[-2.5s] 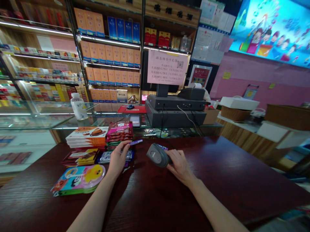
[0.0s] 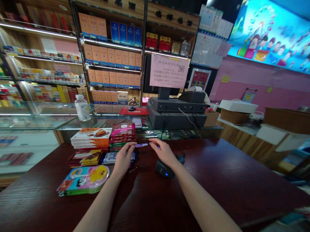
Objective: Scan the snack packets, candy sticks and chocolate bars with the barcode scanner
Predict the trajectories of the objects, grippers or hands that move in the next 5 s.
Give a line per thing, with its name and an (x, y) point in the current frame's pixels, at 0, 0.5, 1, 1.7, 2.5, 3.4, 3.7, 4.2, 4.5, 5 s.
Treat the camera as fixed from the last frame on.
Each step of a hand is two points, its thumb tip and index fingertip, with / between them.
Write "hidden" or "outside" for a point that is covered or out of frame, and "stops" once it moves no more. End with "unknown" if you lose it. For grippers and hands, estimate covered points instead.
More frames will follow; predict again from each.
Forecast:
purple candy stick: (141, 145) (139, 146) (130, 150) (124, 163) (125, 163) hidden hidden (123, 164) stops
left hand: (133, 146)/(136, 144) (133, 146)/(137, 144) (123, 154)/(127, 149) (116, 163)/(118, 164) (115, 164)/(119, 163) (133, 154)/(139, 152) (143, 150)/(150, 147) (151, 149)/(155, 148) (154, 149)/(158, 148) (155, 150)/(159, 147)
right hand: (151, 144)/(148, 141) (146, 146)/(143, 144) (136, 152)/(133, 149) (131, 163)/(129, 161) (132, 164)/(129, 161) (151, 151)/(148, 150) (162, 148)/(159, 148) (168, 148)/(165, 148) (170, 148)/(167, 147) (172, 149)/(170, 149)

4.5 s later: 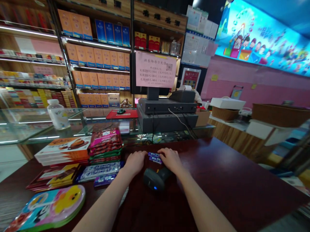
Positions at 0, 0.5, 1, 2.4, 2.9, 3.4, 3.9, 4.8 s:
purple candy stick: (154, 155) (155, 155) (153, 154) (123, 151) (123, 156) (123, 157) (126, 157) (118, 155)
left hand: (142, 157)/(147, 155) (144, 157)/(149, 153) (146, 156)/(150, 150) (114, 157)/(115, 154) (113, 160)/(112, 155) (113, 161)/(114, 157) (118, 163)/(119, 158) (107, 161)/(111, 156)
right hand: (161, 154)/(158, 153) (163, 155)/(160, 155) (161, 154)/(158, 152) (133, 152)/(131, 151) (134, 158)/(131, 153) (134, 159)/(130, 157) (137, 157)/(133, 156) (149, 155)/(145, 153)

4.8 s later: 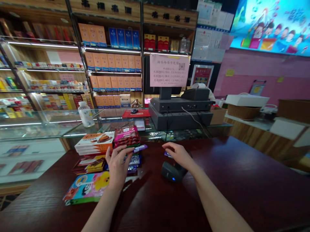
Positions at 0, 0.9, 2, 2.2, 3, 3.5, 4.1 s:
gray barcode scanner: (174, 171) (175, 170) (158, 155) (156, 159) (155, 163) (155, 164) (160, 167)
right hand: (166, 149)/(162, 148) (187, 167)/(178, 161) (166, 160)/(160, 150) (166, 163)/(158, 152) (164, 166)/(156, 156) (164, 168)/(156, 158) (169, 170)/(160, 158)

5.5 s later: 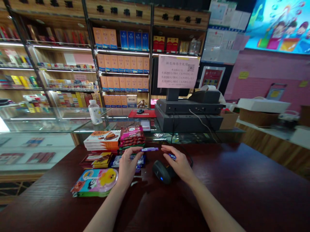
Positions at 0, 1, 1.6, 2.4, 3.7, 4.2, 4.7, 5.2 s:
purple candy stick: (150, 150) (131, 153) (131, 163) (131, 165) (129, 167) stops
left hand: (141, 152)/(141, 150) (122, 156)/(125, 149) (122, 166)/(125, 162) (122, 167)/(125, 165) (121, 173)/(123, 166) (121, 172)/(125, 166) (121, 172)/(125, 168) (120, 172)/(125, 165)
right hand: (165, 154)/(161, 147) (140, 156)/(137, 150) (141, 164)/(139, 162) (140, 167)/(140, 165) (138, 170)/(137, 171) (137, 171)/(137, 165) (138, 172)/(137, 168) (138, 172)/(136, 165)

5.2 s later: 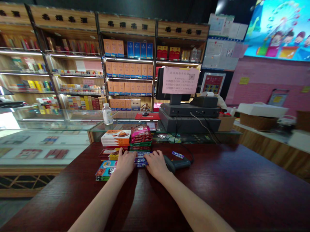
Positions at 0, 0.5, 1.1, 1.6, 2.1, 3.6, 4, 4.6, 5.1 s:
purple candy stick: (178, 155) (178, 155) (178, 154) (179, 154) (178, 154) (177, 152) (168, 148) (156, 147) (154, 148)
left hand: (133, 163)/(136, 158) (135, 158)/(139, 154) (146, 153)/(150, 152) (152, 163)/(154, 162) (154, 156)/(154, 157) (153, 148)/(157, 145) (152, 149)/(156, 141) (151, 151)/(150, 141) (149, 150)/(149, 146)
right hand: (148, 163)/(145, 158) (154, 155)/(150, 155) (173, 152)/(167, 151) (183, 155)/(179, 154) (183, 155)/(179, 154) (179, 154)/(179, 153) (172, 150)/(171, 148) (159, 149)/(157, 146) (158, 152)/(156, 145)

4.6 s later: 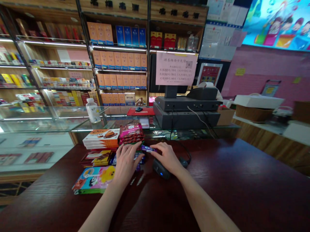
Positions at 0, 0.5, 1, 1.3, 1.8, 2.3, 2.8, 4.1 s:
purple candy stick: (147, 149) (146, 151) (147, 150) (147, 151) (149, 150) (149, 150) (147, 150) (141, 147)
left hand: (142, 154)/(141, 142) (139, 153)/(140, 148) (140, 153)/(140, 149) (140, 154)/(141, 150) (142, 153)/(141, 149) (142, 154)/(143, 148) (140, 152)/(140, 148) (135, 151)/(135, 148)
right hand: (151, 151)/(149, 148) (150, 155)/(148, 147) (156, 152)/(153, 146) (155, 152)/(153, 149) (157, 150)/(155, 148) (158, 150)/(155, 149) (158, 151)/(153, 148) (176, 172)/(166, 158)

